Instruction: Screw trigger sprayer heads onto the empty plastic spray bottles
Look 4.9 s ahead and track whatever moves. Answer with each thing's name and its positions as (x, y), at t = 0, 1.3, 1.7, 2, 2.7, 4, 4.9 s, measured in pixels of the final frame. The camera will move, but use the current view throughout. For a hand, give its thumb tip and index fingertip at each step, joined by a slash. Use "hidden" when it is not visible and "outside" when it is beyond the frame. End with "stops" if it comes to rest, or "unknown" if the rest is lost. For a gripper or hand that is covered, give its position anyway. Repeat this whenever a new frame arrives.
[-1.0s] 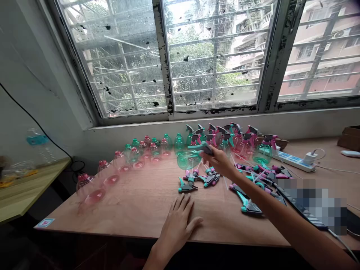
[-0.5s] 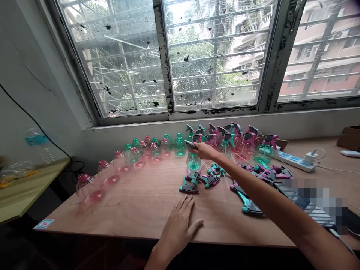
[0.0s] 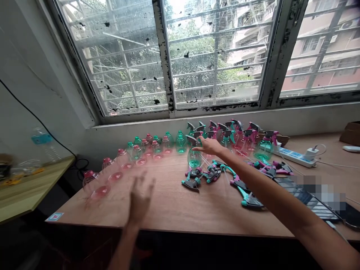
clear pink plastic bottle: (96, 186) (204, 200) (205, 201) (207, 202) (211, 204) (267, 211) (257, 214)
pink and grey trigger sprayer head: hidden (236, 183) (236, 183) (235, 186) (281, 156) (312, 182) (298, 185)
bunch of teal and pink sprayer heads: (213, 173) (213, 173) (213, 173) (213, 173) (213, 173) (232, 181) (249, 178)
left hand: (152, 179)/(147, 169) (213, 201)/(202, 185) (214, 211)/(196, 188) (216, 212)/(198, 187) (220, 217)/(205, 187) (235, 191)/(224, 179) (249, 167)/(246, 162)
right hand: (196, 149)/(198, 144) (241, 187)/(234, 182) (241, 177)/(232, 172) (244, 194)/(234, 186) (268, 174)/(268, 160) (289, 187)/(287, 186) (285, 186)/(280, 184)

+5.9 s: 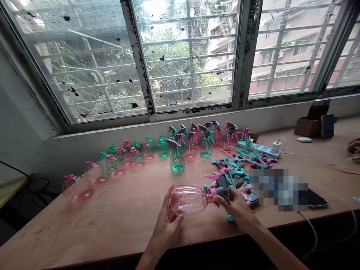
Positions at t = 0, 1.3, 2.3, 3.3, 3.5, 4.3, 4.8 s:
pink and grey trigger sprayer head: (222, 188) (221, 205) (222, 207) (219, 214) (219, 208) (223, 203) (222, 203)
left hand: (186, 214)/(172, 186) (187, 215)/(179, 192) (183, 210)/(175, 194) (181, 207)/(176, 196) (177, 205)/(175, 194) (187, 212)/(179, 194) (185, 211)/(179, 199)
right hand: (214, 196)/(212, 188) (207, 210)/(207, 204) (208, 208)/(209, 200) (208, 213)/(207, 203) (209, 209)/(208, 200) (210, 205)/(210, 200) (209, 205)/(210, 200)

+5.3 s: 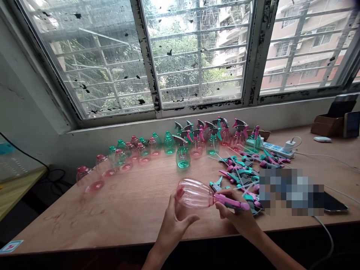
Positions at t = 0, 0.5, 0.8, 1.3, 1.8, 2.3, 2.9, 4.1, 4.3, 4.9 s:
left hand: (193, 210)/(183, 189) (192, 209)/(183, 190) (186, 202)/(181, 188) (186, 202)/(181, 189) (190, 207)/(181, 190) (191, 207)/(184, 193) (187, 202)/(185, 195) (192, 207)/(184, 188) (185, 202)/(184, 193) (186, 202)/(182, 190)

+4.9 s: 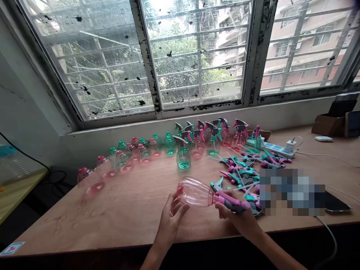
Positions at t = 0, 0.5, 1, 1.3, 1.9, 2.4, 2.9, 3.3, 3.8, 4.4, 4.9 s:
left hand: (187, 202)/(183, 191) (187, 202)/(184, 192) (186, 201)/(187, 199) (196, 211)/(187, 195) (191, 205)/(186, 194) (192, 205)/(185, 190) (194, 209)/(186, 190) (191, 206)/(186, 191) (187, 202)/(184, 192) stops

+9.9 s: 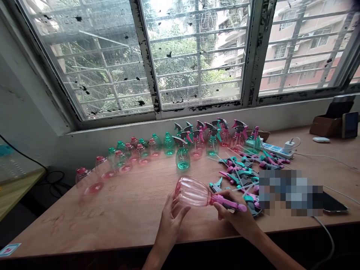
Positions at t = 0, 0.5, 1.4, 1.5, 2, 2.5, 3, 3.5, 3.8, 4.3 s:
clear pink plastic bottle: (193, 193) (193, 195) (193, 196) (194, 194) (194, 194) (194, 195) (195, 195) (197, 195) (192, 200) (188, 204)
pink and grey trigger sprayer head: (228, 203) (228, 206) (228, 204) (229, 204) (229, 208) (229, 206) (232, 202) (235, 201) (228, 219) (224, 227)
left hand: (189, 204)/(182, 190) (190, 206)/(182, 189) (188, 204)/(182, 191) (190, 206)/(182, 189) (189, 205)/(183, 190) (191, 208)/(182, 189) (190, 207)/(183, 192) (191, 208)/(185, 192) (184, 202)/(183, 194) (177, 201)/(174, 186)
right hand: (213, 203)/(216, 201) (214, 206)/(216, 202) (214, 205)/(215, 202) (214, 204)/(216, 201) (216, 208)/(216, 203) (215, 206)/(216, 203) (216, 202)/(218, 212) (219, 200)/(220, 214) (212, 213)/(212, 207) (208, 224)/(206, 208)

